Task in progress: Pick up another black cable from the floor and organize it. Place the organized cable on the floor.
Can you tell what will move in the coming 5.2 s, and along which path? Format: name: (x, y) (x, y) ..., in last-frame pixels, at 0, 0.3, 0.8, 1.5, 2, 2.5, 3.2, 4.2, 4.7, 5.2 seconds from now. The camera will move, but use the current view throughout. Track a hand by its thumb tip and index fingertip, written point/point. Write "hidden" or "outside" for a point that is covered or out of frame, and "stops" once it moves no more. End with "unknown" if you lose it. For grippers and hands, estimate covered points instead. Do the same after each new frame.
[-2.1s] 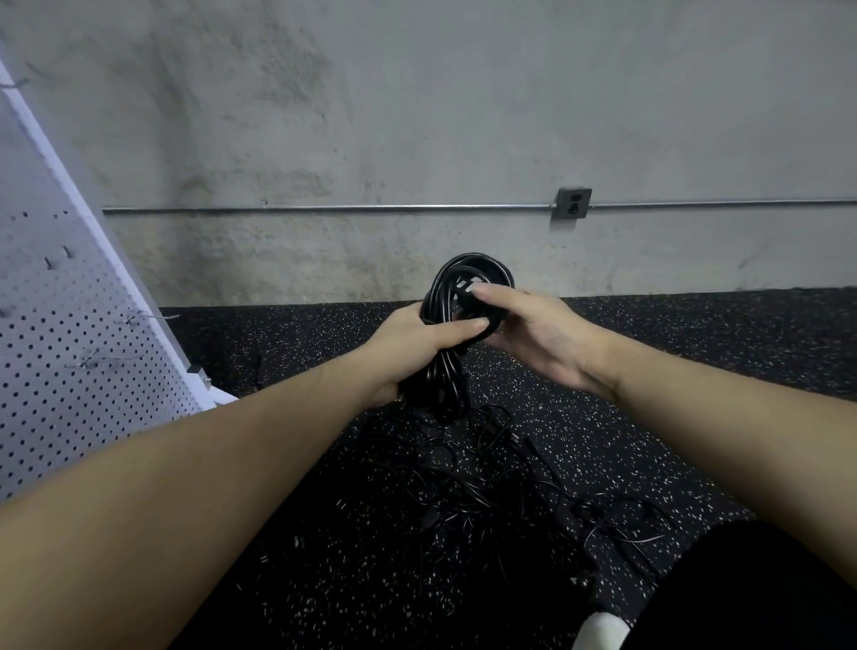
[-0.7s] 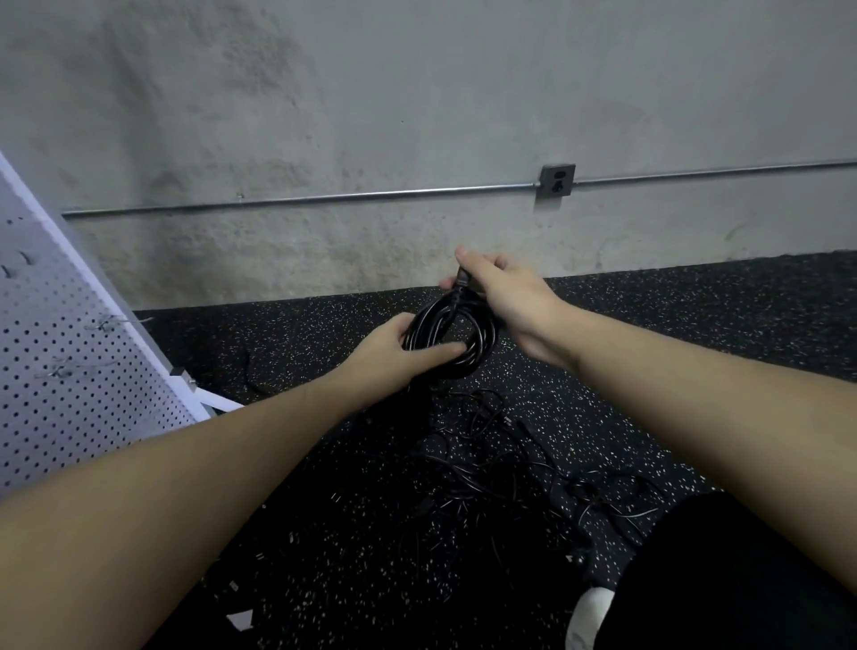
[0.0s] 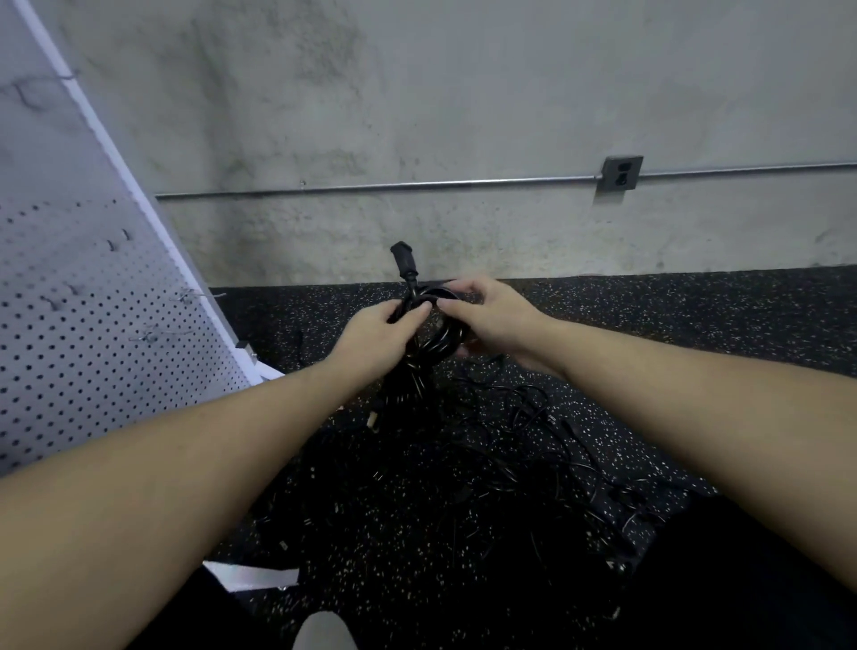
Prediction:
black power cable: (420, 342) (359, 382) (298, 466) (297, 478) stops
black power cable: hidden hidden hidden hidden hidden (483, 480) (457, 340) (523, 321) (488, 297) (509, 326)
left hand: (424, 299)/(426, 310) (367, 345)/(360, 366) (301, 432)/(291, 453) (349, 444)/(346, 458) (449, 497)/(453, 501) (464, 513)/(452, 519) (440, 297)/(444, 297) (496, 274)/(497, 300) (447, 338)/(456, 307) (472, 291)/(462, 305)
right hand: (440, 304)/(440, 294) (370, 345)/(378, 331) (344, 423)/(345, 420) (415, 422)/(413, 423) (482, 486)/(471, 479) (487, 486)/(479, 477) (442, 367)/(443, 384) (506, 378)/(528, 402) (531, 305)/(510, 316) (514, 383)/(552, 417)

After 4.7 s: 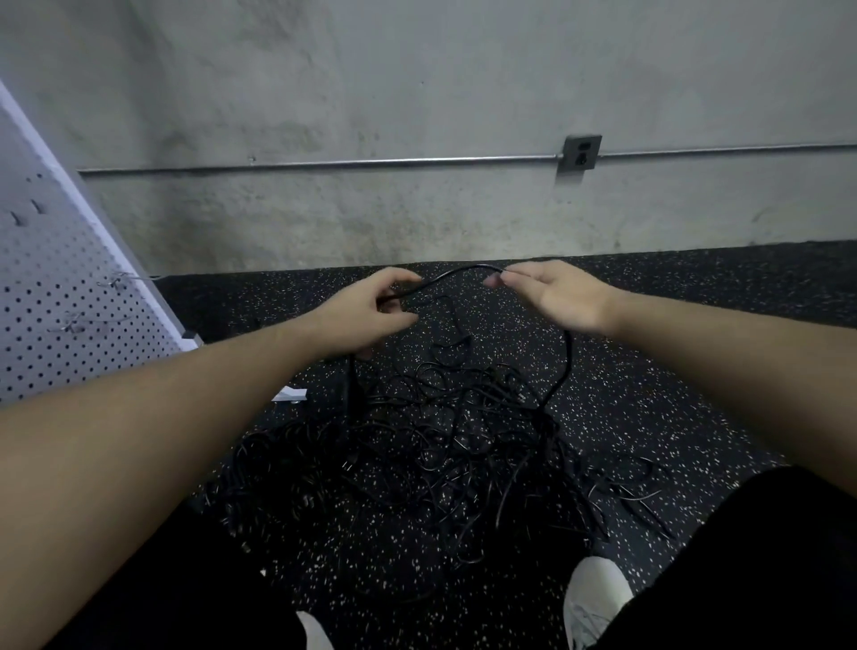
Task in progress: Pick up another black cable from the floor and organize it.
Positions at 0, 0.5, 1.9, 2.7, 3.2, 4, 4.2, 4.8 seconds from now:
black power cable: (458, 269) (481, 298) (430, 256) (446, 336) (422, 306) (438, 307) (444, 295) (438, 308)
left hand: (417, 315)/(425, 281) (443, 261)/(433, 276) (402, 301)/(396, 257) (382, 308)/(390, 318) (399, 310)/(401, 331) (430, 314)/(421, 336) (402, 283)/(391, 301) (430, 275)/(391, 320)
right hand: (503, 276)/(481, 289) (488, 357)/(526, 391) (492, 277)/(481, 303) (511, 360)/(513, 374) (422, 327)/(443, 350) (427, 322)/(453, 336) (460, 347)/(471, 370) (430, 338)/(476, 352)

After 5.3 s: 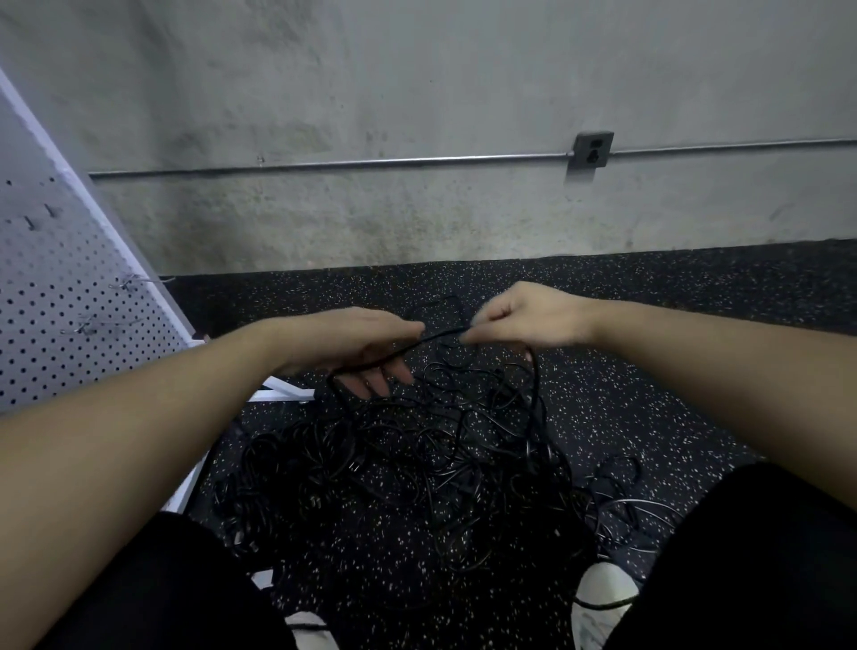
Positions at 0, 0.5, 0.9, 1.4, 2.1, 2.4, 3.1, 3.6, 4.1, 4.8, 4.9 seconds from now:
black power cable: (435, 336) (453, 283) (429, 265) (456, 303) (423, 263) (410, 317) (439, 313) (444, 273) (445, 300) (454, 262) (468, 268)
left hand: (423, 330)/(419, 350) (409, 266)/(406, 300) (392, 325)/(403, 290) (440, 302)/(411, 322) (381, 283)/(372, 315) (369, 375)/(366, 375) (405, 316)/(411, 317) (391, 257)/(402, 267) (436, 310)/(439, 328) (494, 332)/(488, 319) (498, 332)/(499, 332)
right hand: (458, 332)/(474, 352) (463, 356)/(484, 372) (463, 316)/(497, 345) (475, 295)/(477, 332) (451, 278)/(480, 315) (469, 307)/(467, 331) (462, 296)/(466, 332) (481, 313)/(515, 332) (447, 307)/(469, 327) (488, 204)/(460, 212) (487, 199)/(458, 210)

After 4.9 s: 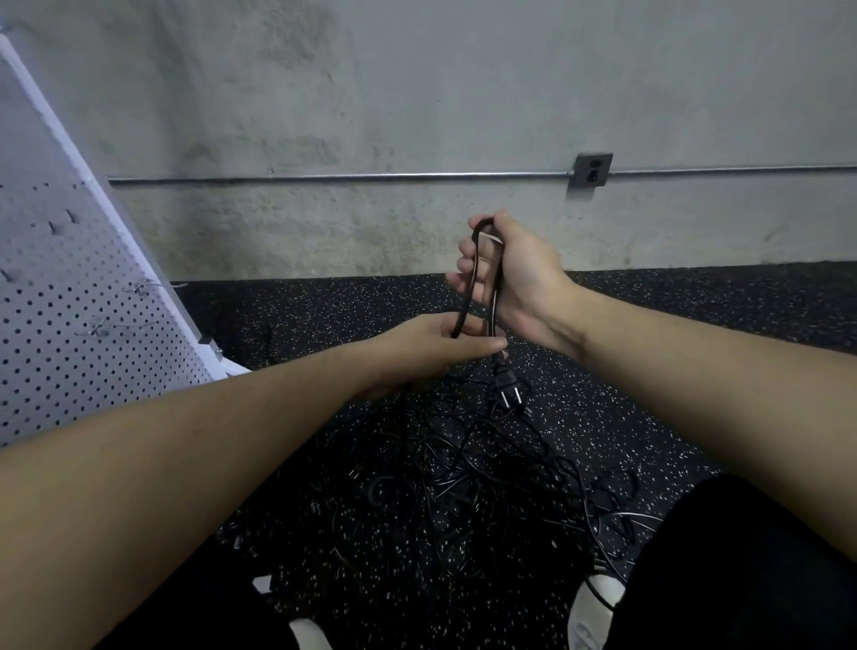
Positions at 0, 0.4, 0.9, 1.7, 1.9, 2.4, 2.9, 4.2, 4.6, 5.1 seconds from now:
black power cable: (474, 281) (482, 298) (440, 268) (462, 274) (457, 271) (454, 274) (467, 285) (357, 267) (424, 267) (426, 269)
left hand: (502, 343)/(502, 343) (484, 329)/(491, 338) (457, 258)/(475, 263) (495, 302)/(472, 300) (457, 299)/(453, 309) (459, 294)/(481, 278) (477, 324)/(497, 328) (388, 238)/(382, 256) (483, 307)/(444, 260) (434, 288)/(444, 286)
right hand: (493, 217)/(466, 226) (517, 225)/(479, 241) (431, 379)/(424, 402) (478, 243)/(495, 258) (494, 230)/(486, 244) (499, 217)/(500, 231) (502, 193)/(535, 226) (449, 315)/(475, 337) (456, 269)/(488, 295) (477, 243)/(476, 257)

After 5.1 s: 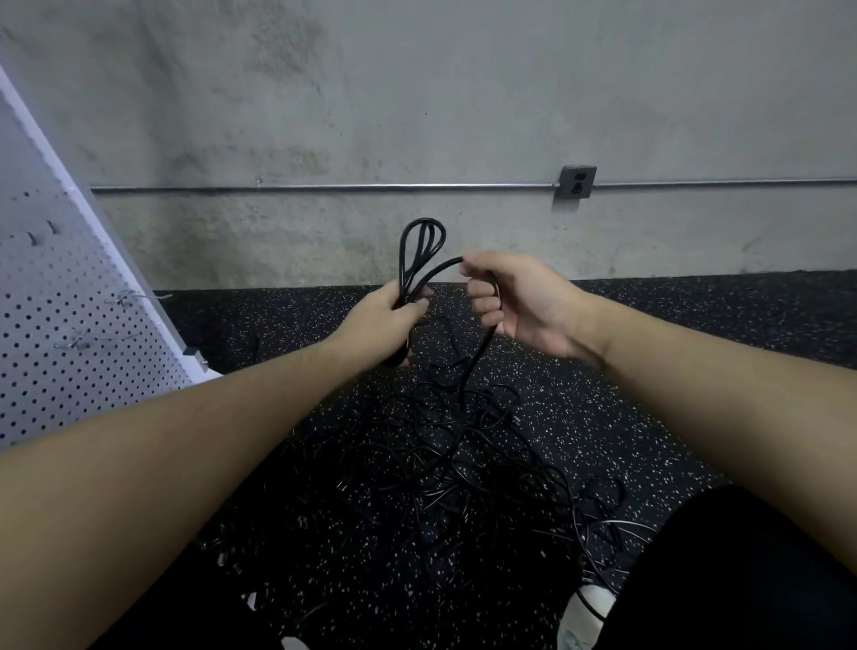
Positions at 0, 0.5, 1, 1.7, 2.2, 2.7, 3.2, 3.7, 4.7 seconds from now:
black power cable: (412, 281) (424, 289) (442, 297) (446, 293) (460, 300) (472, 291) (454, 294) (453, 294) (402, 284)
left hand: (421, 300)/(431, 298) (439, 308)/(438, 325) (450, 319)/(441, 329) (442, 288)/(455, 321) (470, 308)/(471, 321) (487, 307)/(487, 309) (489, 324)/(465, 311) (483, 296)/(479, 320) (419, 280)/(429, 301)
right hand: (462, 256)/(462, 270) (476, 235)/(467, 253) (485, 230)/(477, 247) (482, 226)/(469, 249) (483, 217)/(467, 243) (508, 212)/(490, 237) (492, 222)/(460, 236) (483, 219)/(492, 250) (449, 262)/(440, 285)

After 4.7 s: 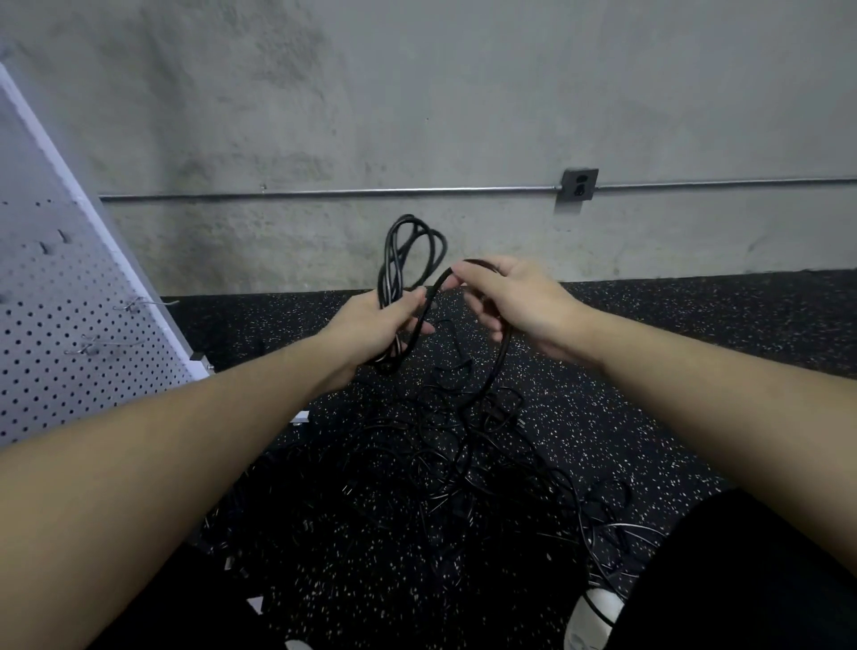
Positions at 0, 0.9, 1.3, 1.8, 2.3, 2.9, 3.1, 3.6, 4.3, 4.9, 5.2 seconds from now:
black power cable: (404, 288) (454, 302) (446, 298) (441, 286) (458, 293) (353, 254) (358, 277) (428, 298) (451, 321) (434, 297) (414, 279)
left hand: (422, 285)/(431, 305) (465, 317)/(461, 347) (448, 305)/(463, 292) (455, 303)/(468, 292) (471, 329)/(492, 333) (376, 250)/(391, 237) (385, 267)/(385, 279) (438, 315)/(422, 333) (450, 381)/(423, 357) (455, 352)/(423, 341) (433, 312)/(404, 304)
right hand: (451, 266)/(443, 289) (477, 245)/(510, 234) (466, 240)/(487, 234) (479, 233)/(492, 197) (481, 235)/(492, 212) (442, 368)/(483, 385) (451, 318)/(457, 342) (452, 257)/(462, 270) (459, 244)/(465, 261) (478, 298)/(471, 312) (460, 306)/(462, 333)

